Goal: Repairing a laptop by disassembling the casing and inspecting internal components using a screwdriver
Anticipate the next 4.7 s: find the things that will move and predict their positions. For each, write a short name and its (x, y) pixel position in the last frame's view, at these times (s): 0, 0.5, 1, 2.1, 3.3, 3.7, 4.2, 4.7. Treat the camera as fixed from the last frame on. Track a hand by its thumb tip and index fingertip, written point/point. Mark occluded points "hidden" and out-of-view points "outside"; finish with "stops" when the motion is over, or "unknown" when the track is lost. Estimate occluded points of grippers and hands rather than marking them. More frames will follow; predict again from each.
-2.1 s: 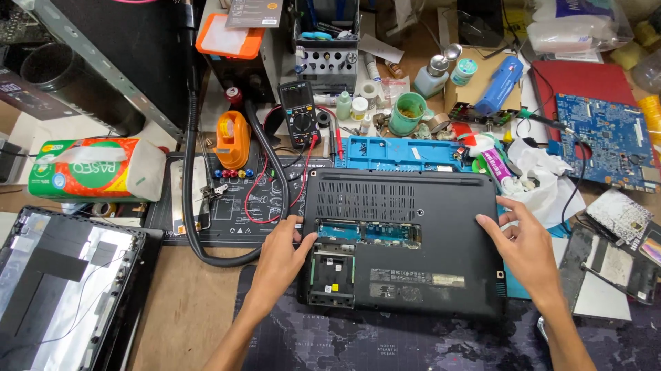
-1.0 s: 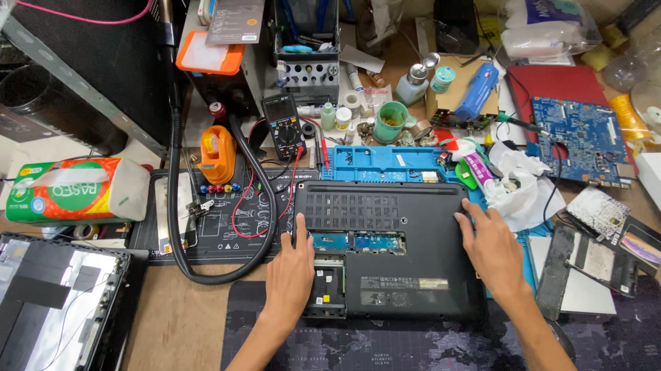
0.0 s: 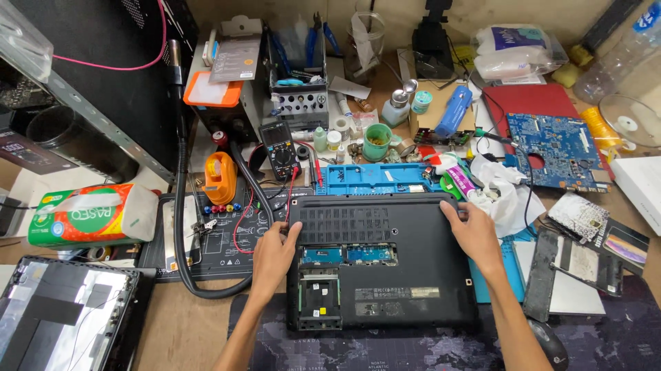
black Acer laptop: (380, 262) (389, 229) (399, 197) (414, 198) (413, 199) (413, 191) (391, 193) (398, 195)
left hand: (299, 225)/(291, 230) (288, 197)/(287, 215) (287, 197)/(290, 182) (325, 200)/(320, 181) (322, 207)/(321, 189) (326, 192)/(321, 177) (432, 189)/(408, 168) (479, 192)/(454, 171)
right hand: (442, 204)/(455, 209) (493, 179)/(483, 170) (514, 187)/(514, 171) (345, 202)/(343, 178) (344, 208)/(345, 189) (347, 198)/(353, 174) (443, 197)/(445, 172) (483, 201)/(485, 183)

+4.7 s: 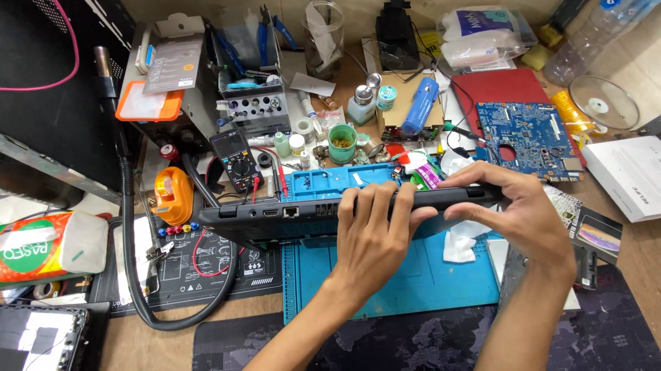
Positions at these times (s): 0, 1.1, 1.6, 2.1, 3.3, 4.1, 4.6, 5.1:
black Acer laptop: (353, 214) (349, 214) (346, 217) (348, 216) (353, 212) (360, 211) (358, 206) (358, 194)
left hand: (436, 209)/(409, 186) (434, 208)/(404, 186) (435, 214)/(408, 188) (437, 214)/(407, 188) (249, 224)/(237, 213) (249, 220)/(242, 209) (253, 211)/(243, 207) (252, 206)/(254, 219)
right hand: (444, 215)/(445, 194) (561, 172)/(490, 188) (557, 168)/(485, 194) (556, 165)/(485, 195) (545, 177)/(476, 186) (504, 201)/(498, 169) (491, 191)/(496, 165) (480, 195)/(453, 183)

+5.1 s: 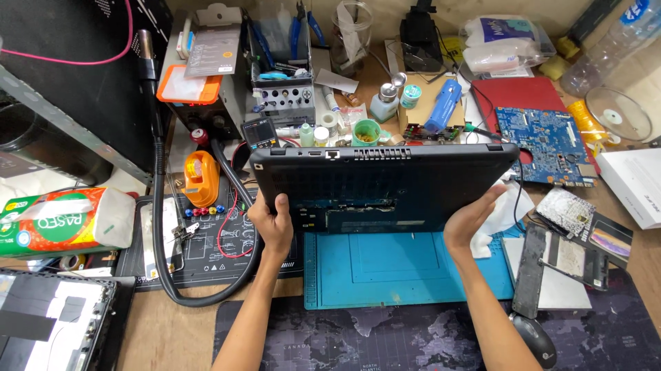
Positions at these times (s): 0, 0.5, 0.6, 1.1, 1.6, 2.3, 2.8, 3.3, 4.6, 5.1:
black Acer laptop: (380, 188) (380, 189) (379, 187) (370, 199) (373, 269) (372, 279) (378, 236) (379, 202) (372, 182) (370, 182)
left hand: (280, 193)/(278, 207) (279, 193)/(278, 210) (277, 190)/(279, 207) (277, 196)/(278, 208) (281, 260)/(286, 260) (270, 263)/(279, 278) (264, 248)/(275, 255) (273, 226)/(276, 232) (456, 169)/(450, 146) (457, 167)/(447, 146)
right hand: (498, 195)/(471, 184) (495, 190)/(485, 186) (496, 195)/(464, 187) (488, 188)/(457, 184) (461, 242)/(447, 249) (457, 252)/(445, 247) (498, 233)/(471, 218) (491, 197)/(497, 174) (502, 159)/(492, 148) (516, 164)/(494, 152)

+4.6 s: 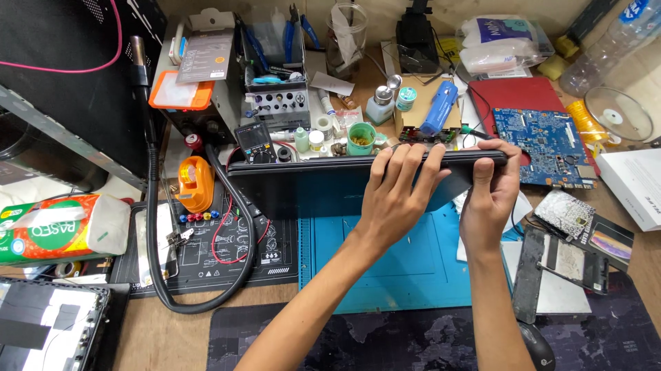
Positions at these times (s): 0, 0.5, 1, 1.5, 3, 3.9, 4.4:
left hand: (447, 169)/(440, 146) (448, 168)/(438, 146) (446, 168)/(438, 145) (447, 165)/(438, 144) (293, 166)/(287, 149) (246, 168)/(252, 161) (245, 166)/(250, 162)
right hand: (493, 159)/(484, 149) (507, 164)/(486, 152) (511, 162)/(492, 149) (512, 162)/(493, 150) (504, 157)/(489, 147) (500, 147)/(483, 140) (499, 145)/(481, 136)

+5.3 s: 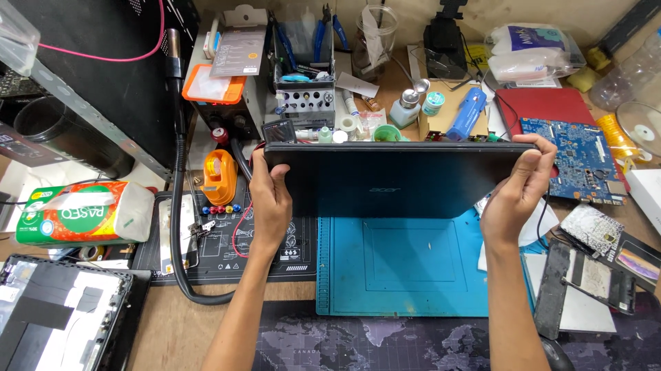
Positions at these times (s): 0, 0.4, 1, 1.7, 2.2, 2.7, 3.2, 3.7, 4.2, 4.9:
black Acer laptop: (397, 179) (396, 179) (393, 175) (395, 183) (398, 193) (396, 270) (386, 295) (378, 305) (374, 281) (383, 273)
left hand: (277, 163)/(281, 161) (277, 163)/(284, 161) (278, 160)/(287, 168) (271, 178)/(289, 182) (341, 229)/(341, 226) (352, 295)/(353, 294) (337, 309)/(324, 299) (316, 312)/(313, 299) (320, 239)/(311, 230) (321, 230)/(308, 217)
right hand: (539, 154)/(519, 143) (534, 148)/(516, 141) (536, 144)/(526, 157) (543, 173)/(539, 161) (542, 169)/(504, 172) (455, 216)/(442, 226) (414, 227)/(409, 230) (413, 251)/(419, 264) (432, 258)/(441, 269) (434, 255)/(445, 272)

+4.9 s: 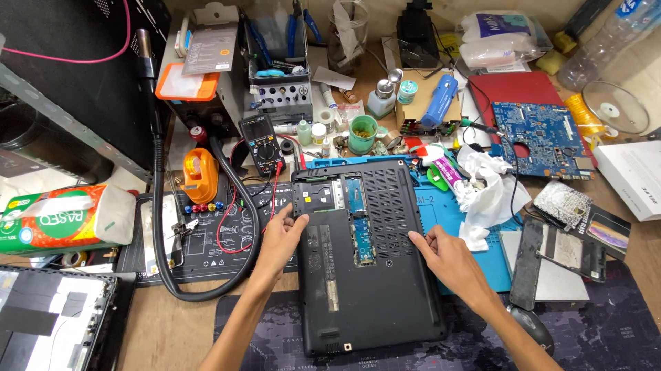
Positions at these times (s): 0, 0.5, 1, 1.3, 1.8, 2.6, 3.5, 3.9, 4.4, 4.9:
black L-shaped access cover: (562, 253) (562, 253) (562, 253) (562, 253) (562, 253) (565, 250) (594, 217) (471, 213) (367, 182) (339, 192)
left hand: (305, 219)/(292, 209) (314, 222)/(299, 196) (355, 219)/(349, 191) (387, 222)/(389, 201) (396, 218)/(401, 199) (482, 238)/(486, 224) (485, 231)/(486, 195) (455, 224)/(443, 160) (331, 206)/(324, 148) (285, 201)/(275, 173)
right hand: (415, 236)/(427, 252) (410, 236)/(433, 252) (415, 214)/(416, 216) (417, 222)/(403, 197) (427, 218)/(418, 197) (512, 252)/(544, 243) (540, 234)/(564, 213) (479, 242)/(476, 215) (407, 189)/(413, 153) (368, 187)/(370, 164)

